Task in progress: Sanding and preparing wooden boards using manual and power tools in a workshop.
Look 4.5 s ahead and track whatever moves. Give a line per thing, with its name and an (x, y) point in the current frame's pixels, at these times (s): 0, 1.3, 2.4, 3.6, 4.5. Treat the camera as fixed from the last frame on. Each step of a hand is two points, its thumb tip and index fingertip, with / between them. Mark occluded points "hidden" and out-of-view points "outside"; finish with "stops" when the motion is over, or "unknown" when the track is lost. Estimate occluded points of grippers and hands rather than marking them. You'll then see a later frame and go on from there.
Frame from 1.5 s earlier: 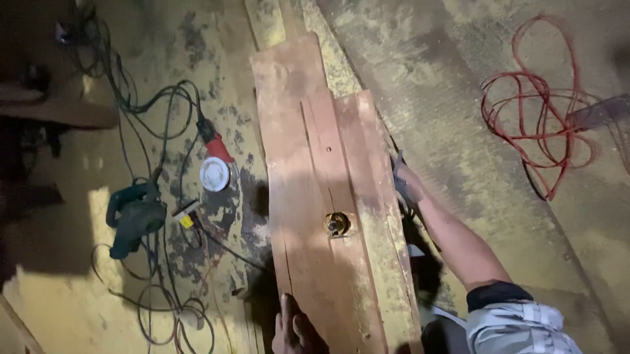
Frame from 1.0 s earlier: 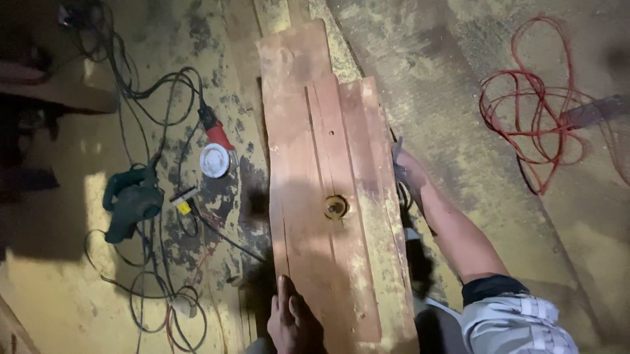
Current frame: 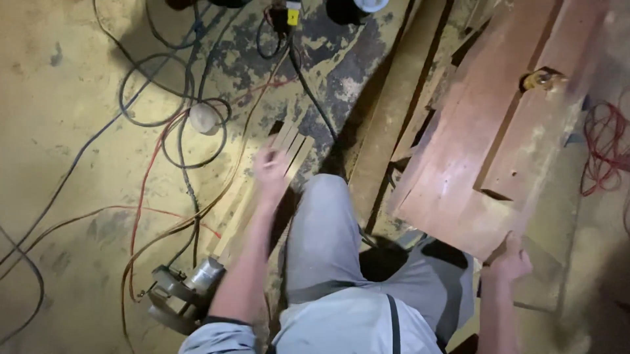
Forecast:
pale yellow wooden plank: (252, 197) (354, 205) (467, 152) (431, 245) (443, 232)
left hand: (287, 152)/(276, 136) (300, 218)/(302, 217) (416, 218)/(415, 214) outside (462, 184)/(467, 153)
right hand: (513, 233)/(509, 250) (408, 247)/(415, 222) (394, 254)/(414, 220) (456, 308)/(446, 291) (436, 281)/(432, 268)

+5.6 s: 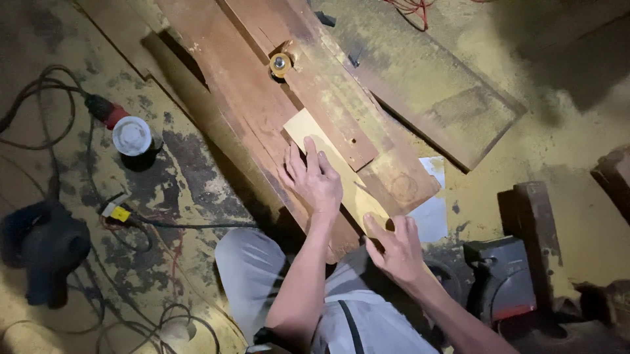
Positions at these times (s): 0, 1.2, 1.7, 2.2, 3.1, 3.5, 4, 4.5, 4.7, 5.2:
pale yellow wooden plank: (350, 192) (340, 175) (336, 166) (333, 164) (331, 162) (352, 190) (368, 215) (369, 219) stops
left hand: (319, 153)/(308, 139) (306, 138)/(284, 123) (300, 129)/(279, 116) (297, 125)/(278, 113) (294, 122)/(275, 110) (326, 150)/(295, 139) (356, 202)/(323, 180) (357, 209)/(328, 186) (365, 220)/(335, 195) (369, 222)/(341, 193)
right hand: (370, 238)/(365, 220) (379, 257)/(384, 226) (375, 249)/(378, 218) (365, 236)/(372, 212) (362, 234)/(369, 208) (394, 277)/(410, 247) (436, 301)/(456, 293) (436, 299)/(451, 288) (439, 292)/(449, 281) (440, 288)/(447, 277)

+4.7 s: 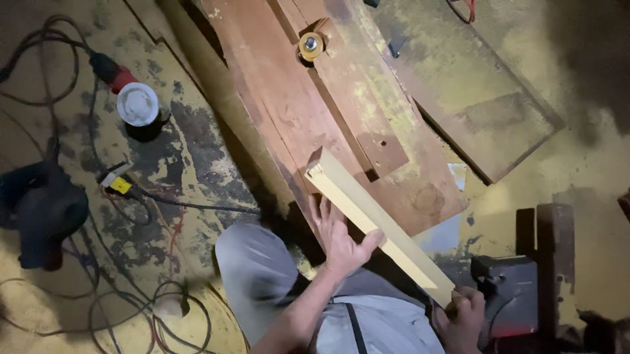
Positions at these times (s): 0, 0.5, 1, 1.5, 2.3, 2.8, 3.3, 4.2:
pale yellow wooden plank: (379, 226) (380, 228) (381, 218) (367, 193) (366, 188) (358, 172) (354, 166) (351, 158)
left hand: (381, 230)/(351, 199) (386, 235)/(359, 198) (373, 183)/(327, 163) (347, 151)/(317, 141) (350, 155)/(327, 141) (340, 141)/(316, 127) (338, 136)/(314, 122) (333, 129)/(308, 115)
right hand: (440, 304)/(453, 295) (442, 300)/(452, 290) (427, 289)/(420, 283) (416, 304)/(419, 288) (405, 302)/(400, 286) (404, 289)/(394, 274) (397, 283)/(391, 270) (394, 276)/(384, 259)

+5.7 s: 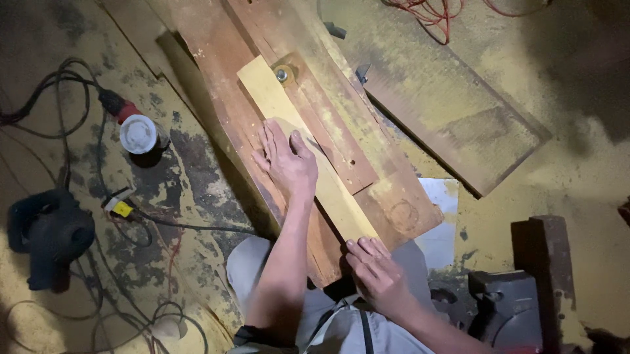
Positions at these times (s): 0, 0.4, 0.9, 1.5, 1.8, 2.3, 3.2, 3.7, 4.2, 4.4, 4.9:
pale yellow wooden plank: (313, 160) (310, 157) (307, 152) (301, 143) (298, 140) (295, 134) (288, 119) (286, 123) (282, 116) (281, 113) (275, 103)
left hand: (294, 133)/(269, 121) (289, 129)/(268, 118) (285, 124)/(264, 113) (280, 115)/(259, 105) (277, 111)/(256, 101) (273, 104)/(252, 94) (265, 89)/(244, 79) (265, 86)/(241, 74) (263, 83)/(237, 67) (261, 79)/(237, 64) (257, 70)/(232, 54)
right hand: (355, 272)/(347, 257) (352, 267)/(345, 254) (344, 259)/(341, 247) (342, 251)/(335, 239) (338, 246)/(332, 235) (338, 239)/(328, 228) (328, 221)/(321, 212) (320, 217)/(312, 209) (315, 206)/(307, 200) (313, 202)/(305, 195) (308, 194)/(301, 188)

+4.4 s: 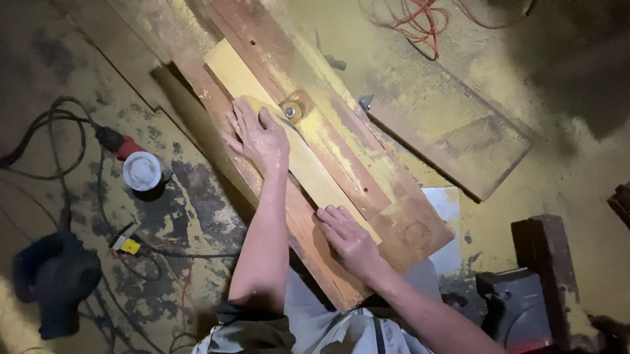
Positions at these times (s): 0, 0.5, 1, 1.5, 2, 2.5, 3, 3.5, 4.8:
pale yellow wooden plank: (287, 146) (281, 136) (275, 128) (272, 123) (268, 119) (262, 111) (254, 99) (248, 94) (233, 68)
left hand: (263, 111)/(239, 100) (258, 103)/(233, 91) (253, 95)/(226, 83) (248, 91)/(232, 77) (248, 85)/(230, 70) (244, 79)/(227, 63) (232, 64)/(223, 51) (252, 87)/(237, 70) (229, 60)/(220, 44)
right hand: (327, 230)/(319, 224) (321, 222)/(314, 217) (312, 215)/(306, 209) (312, 209)/(303, 204) (306, 204)/(301, 199) (301, 199)/(296, 193) (292, 186)/(289, 179) (285, 178)/(284, 176) (271, 156)/(269, 152)

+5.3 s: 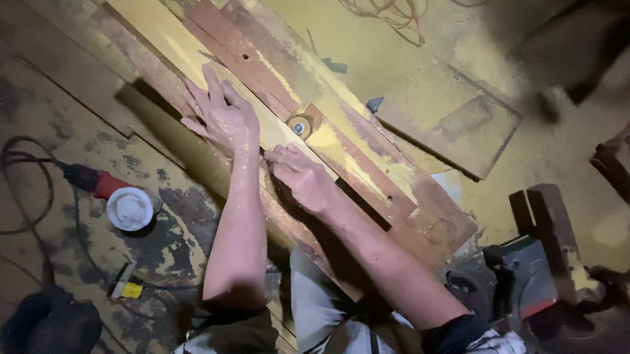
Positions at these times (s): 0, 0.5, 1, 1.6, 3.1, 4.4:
pale yellow wooden plank: (219, 81) (211, 72) (208, 63) (203, 58) (192, 46) (153, 14)
left hand: (225, 85)/(207, 68) (217, 79)/(201, 63) (208, 71)/(192, 55) (208, 73)/(192, 56) (191, 55)/(175, 38) (177, 22)/(156, 8)
right hand: (272, 171)/(272, 172) (267, 162)/(268, 167) (265, 156)/(257, 157) (268, 152)/(253, 155) (244, 137)/(232, 136) (187, 123)/(189, 116)

